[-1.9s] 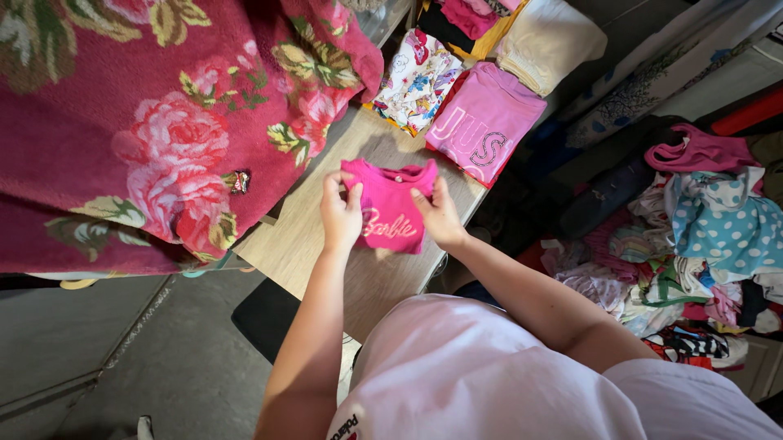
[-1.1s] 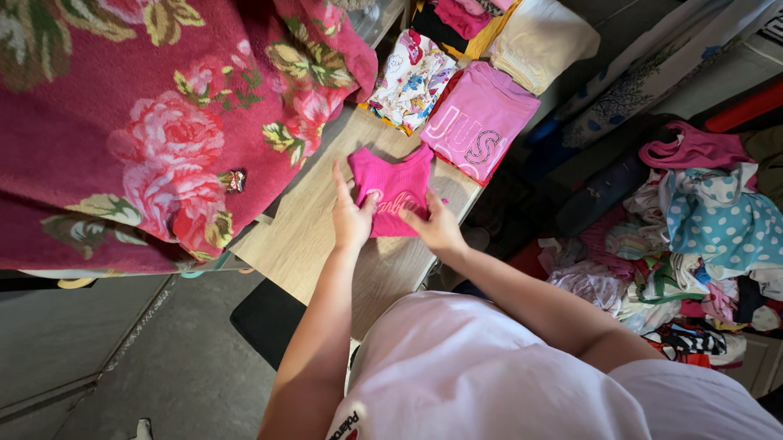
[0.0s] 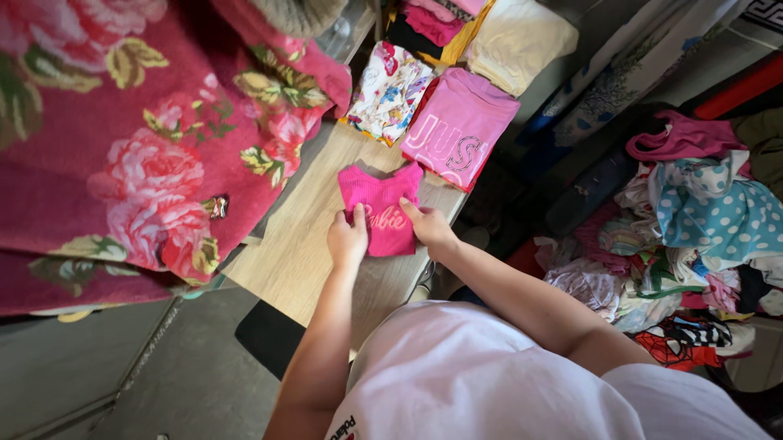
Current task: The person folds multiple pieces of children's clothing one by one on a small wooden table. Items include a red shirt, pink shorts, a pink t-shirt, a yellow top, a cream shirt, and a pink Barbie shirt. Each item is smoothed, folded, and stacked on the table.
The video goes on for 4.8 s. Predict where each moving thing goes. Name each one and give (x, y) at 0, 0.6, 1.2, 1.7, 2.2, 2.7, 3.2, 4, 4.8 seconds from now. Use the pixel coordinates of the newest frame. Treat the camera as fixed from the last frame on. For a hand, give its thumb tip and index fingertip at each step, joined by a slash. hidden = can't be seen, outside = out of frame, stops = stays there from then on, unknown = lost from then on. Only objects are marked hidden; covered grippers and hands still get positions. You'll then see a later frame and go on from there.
pink Barbie shirt: (382, 210) (477, 126) (485, 125) (472, 112) stops
pink tank top with black seams: (688, 138) (688, 138) (688, 138) (688, 138) (688, 138) (688, 138) (688, 138) (716, 134) outside
left hand: (360, 204)/(351, 215) (454, 107)/(441, 94) (483, 123)/(473, 87) (489, 158)/(467, 102) (518, 202)/(506, 139) (528, 277)/(527, 235) (567, 252)/(561, 223) (636, 125)/(620, 132) outside
right hand: (402, 201)/(400, 211) (505, 129)/(493, 133) (507, 117)/(526, 105) (463, 114)/(468, 95) (526, 151)/(526, 140) (637, 227)/(630, 220) (742, 164)/(772, 157) (766, 210)/outside outside

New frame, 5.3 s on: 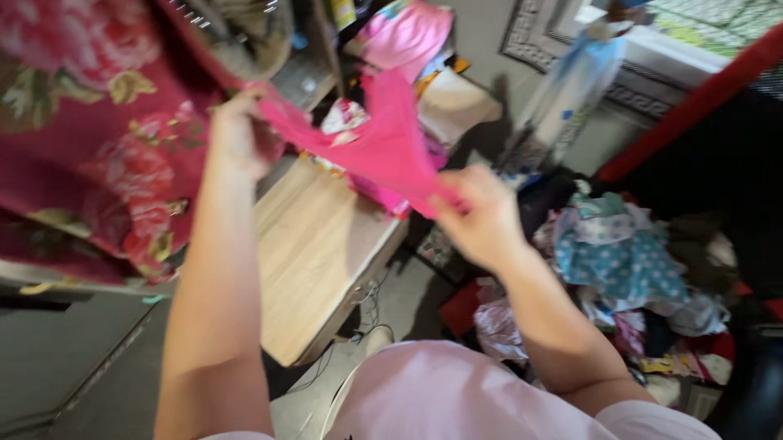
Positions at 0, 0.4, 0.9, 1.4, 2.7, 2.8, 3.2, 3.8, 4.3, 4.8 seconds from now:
pink tank top with black seams: (385, 144) (278, 251) (294, 253) (282, 253) (268, 238) (270, 236) (272, 238) (273, 247) (270, 247) (279, 246)
left hand: (265, 110)/(270, 112) (256, 259)/(261, 245) (293, 272)/(274, 247) (272, 238)/(265, 232) (251, 271)/(233, 277) (250, 263)/(233, 267) (337, 271)/(326, 241) (301, 244)/(307, 213) (282, 274)/(232, 248) (323, 264)/(303, 223)
right hand: (439, 204)/(442, 187) (323, 283)/(313, 268) (342, 233)/(354, 211) (332, 219)/(331, 203) (334, 241)/(354, 237) (334, 242)/(352, 231) (320, 216)/(320, 185) (337, 246)/(319, 237) (339, 251)/(331, 220) (344, 227)/(326, 220)

